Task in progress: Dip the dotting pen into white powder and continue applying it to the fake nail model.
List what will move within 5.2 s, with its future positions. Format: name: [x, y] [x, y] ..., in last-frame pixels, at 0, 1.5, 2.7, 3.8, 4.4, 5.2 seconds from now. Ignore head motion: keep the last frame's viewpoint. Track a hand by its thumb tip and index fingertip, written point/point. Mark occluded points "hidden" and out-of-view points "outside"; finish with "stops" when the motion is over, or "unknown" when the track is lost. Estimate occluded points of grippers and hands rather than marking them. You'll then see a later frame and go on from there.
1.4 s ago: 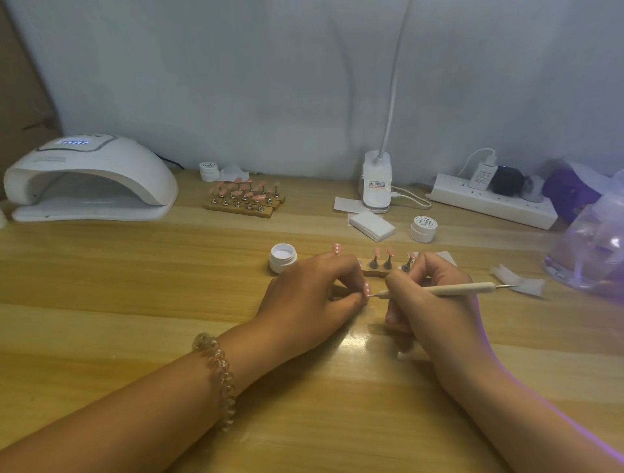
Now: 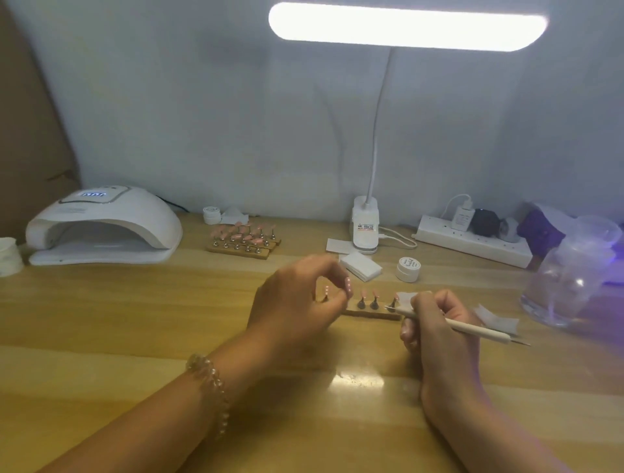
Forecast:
cream dotting pen: [456, 326] [441, 324] [445, 322] [441, 322] [401, 340] [389, 341]
small open jar of white powder: [276, 298] [276, 298] [276, 298] [284, 304] [322, 340] [324, 340]
pink fake nail on metal stand: [362, 300] [362, 297] [349, 332] stops
left hand: [350, 290]/[348, 288] [374, 293]/[363, 278] [352, 338]/[348, 334] [297, 317]/[279, 295] [340, 361]/[321, 324] [339, 363]/[321, 325]
right hand: [412, 295]/[424, 313] [399, 295]/[410, 316] [401, 297]/[407, 310] [394, 278]/[383, 307] [360, 320]/[380, 339] [348, 314]/[367, 337]

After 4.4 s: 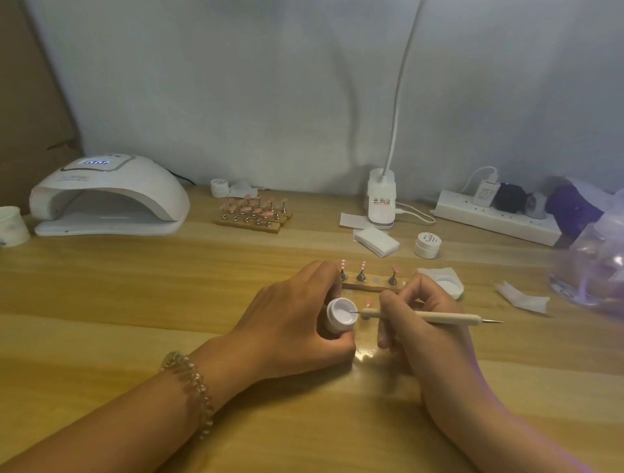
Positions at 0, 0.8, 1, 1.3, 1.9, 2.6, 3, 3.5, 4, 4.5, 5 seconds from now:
cream dotting pen: [425, 317] [412, 318] [418, 316] [429, 310] [424, 308] [459, 303] [457, 298] [453, 303] stops
small open jar of white powder: [340, 316] [342, 316] [342, 318] [334, 307] [297, 281] [301, 276] stops
left hand: [358, 338]/[338, 300] [357, 340]/[338, 300] [357, 339]/[340, 300] [349, 325]/[327, 294] [312, 285]/[295, 269] [362, 320]/[352, 296] [376, 317]/[373, 309] [371, 318]/[365, 310] [373, 319]/[373, 316] stops
right hand: [380, 296]/[403, 316] [368, 290]/[388, 313] [375, 283]/[394, 310] [388, 274]/[407, 299] [385, 270]/[384, 289] [412, 263]/[420, 283] [405, 259]/[411, 276] [399, 291]/[419, 302] [395, 291]/[415, 304] stops

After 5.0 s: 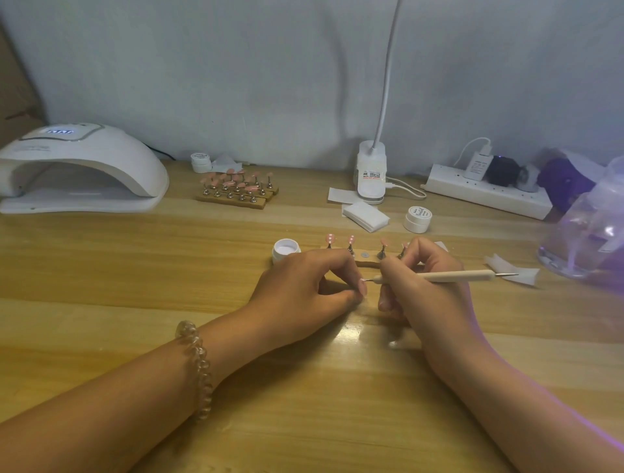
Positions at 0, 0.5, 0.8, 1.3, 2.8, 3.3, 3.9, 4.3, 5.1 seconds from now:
cream dotting pen: [439, 277] [439, 276] [440, 276] [439, 277] [457, 273] [460, 273] [410, 285] [407, 283] [450, 269]
small open jar of white powder: [286, 251] [286, 251] [286, 251] [286, 251] [286, 251] [286, 251] [331, 292] [332, 294] [297, 251]
left hand: [360, 294]/[360, 292] [359, 295]/[362, 293] [359, 294]/[362, 292] [360, 294]/[361, 291] [363, 291]/[361, 290] [301, 256]/[273, 230] [349, 312]/[330, 276] [348, 314]/[330, 275] [316, 259]/[294, 243]
right hand: [379, 265]/[402, 279] [380, 264]/[399, 275] [382, 264]/[400, 276] [381, 261]/[404, 275] [401, 239]/[416, 262] [403, 223]/[400, 255] [360, 265]/[386, 289] [359, 261]/[382, 286] [412, 229]/[411, 258]

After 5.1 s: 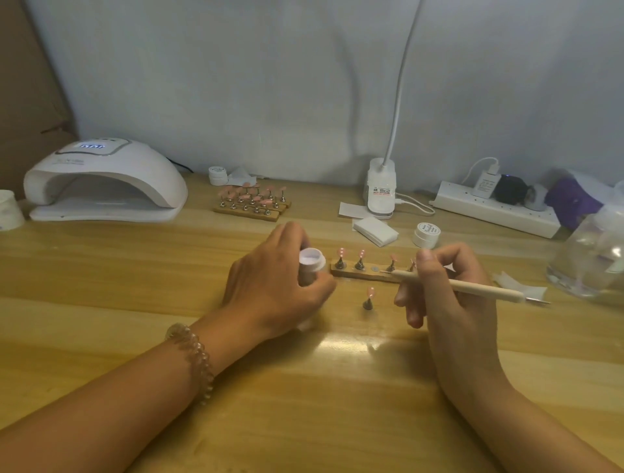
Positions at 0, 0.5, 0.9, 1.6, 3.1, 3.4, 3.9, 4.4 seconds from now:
cream dotting pen: [458, 286] [461, 282] [452, 289] [449, 292] [447, 292] [447, 292] [466, 290] [461, 287]
small open jar of white powder: [311, 264] [301, 261] [293, 259] stops
pink fake nail on metal stand: [369, 300] [369, 300] [369, 294] [371, 298] [371, 299] [370, 299] [366, 294] [361, 287]
left hand: [329, 272]/[307, 256] [329, 278]/[323, 246] [372, 303]/[369, 295] [370, 304]/[370, 303] [369, 305]/[371, 304] [369, 305]/[371, 304] [365, 302]/[367, 298] [363, 295]/[359, 292]
right hand: [422, 246]/[421, 274] [407, 248]/[409, 273] [392, 272]/[413, 290] [390, 282]/[409, 296] [389, 283]/[408, 296] [389, 284]/[407, 296] [412, 257]/[427, 282] [406, 256]/[416, 279]

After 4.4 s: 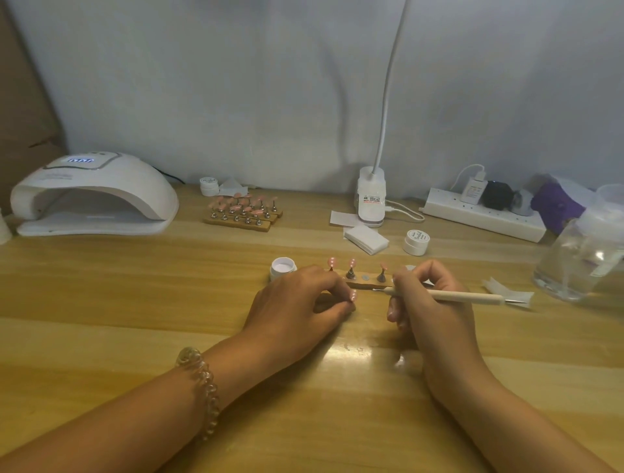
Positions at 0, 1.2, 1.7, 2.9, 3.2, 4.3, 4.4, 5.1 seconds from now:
cream dotting pen: [449, 295] [439, 296] [417, 317] [421, 314] [430, 309] stops
small open jar of white powder: [283, 268] [307, 300] [330, 326] [330, 309] [290, 269] [286, 265] stops
left hand: [354, 305]/[350, 302] [322, 315]/[298, 290] [343, 347]/[323, 310] [345, 331]/[326, 299] [307, 277]/[286, 264] [356, 310]/[355, 297] [357, 307]/[355, 302] [357, 311]/[357, 309]
right hand: [395, 265]/[405, 288] [396, 263]/[401, 273] [370, 299]/[389, 312] [375, 280]/[392, 305] [386, 264]/[385, 283] [381, 265]/[389, 281] [380, 264]/[389, 276] [379, 296]/[396, 308]

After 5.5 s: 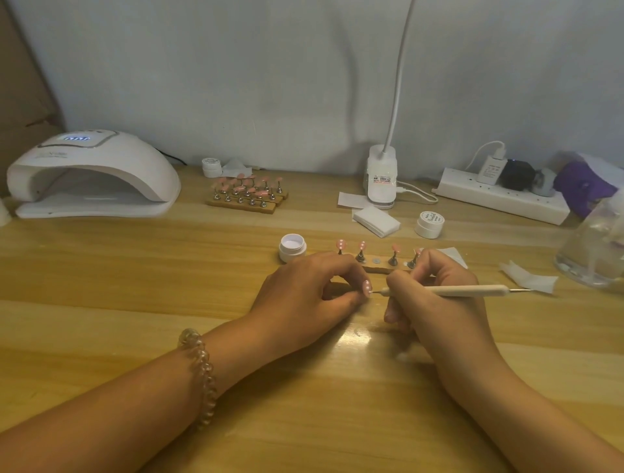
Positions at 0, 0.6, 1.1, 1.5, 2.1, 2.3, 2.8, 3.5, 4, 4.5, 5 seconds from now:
cream dotting pen: [449, 291] [446, 291] [447, 290] [446, 291] [448, 291] [445, 291] [447, 290] [447, 290] [450, 290] [466, 287] [500, 276]
right hand: [385, 280]/[404, 291] [384, 284]/[404, 291] [385, 283]/[404, 290] [383, 282]/[405, 293] [386, 281]/[403, 291] [386, 285]/[400, 293] [387, 286]/[400, 293] [386, 285]/[402, 294] [388, 280]/[408, 293] [406, 261]/[427, 284] [455, 238]/[459, 255]

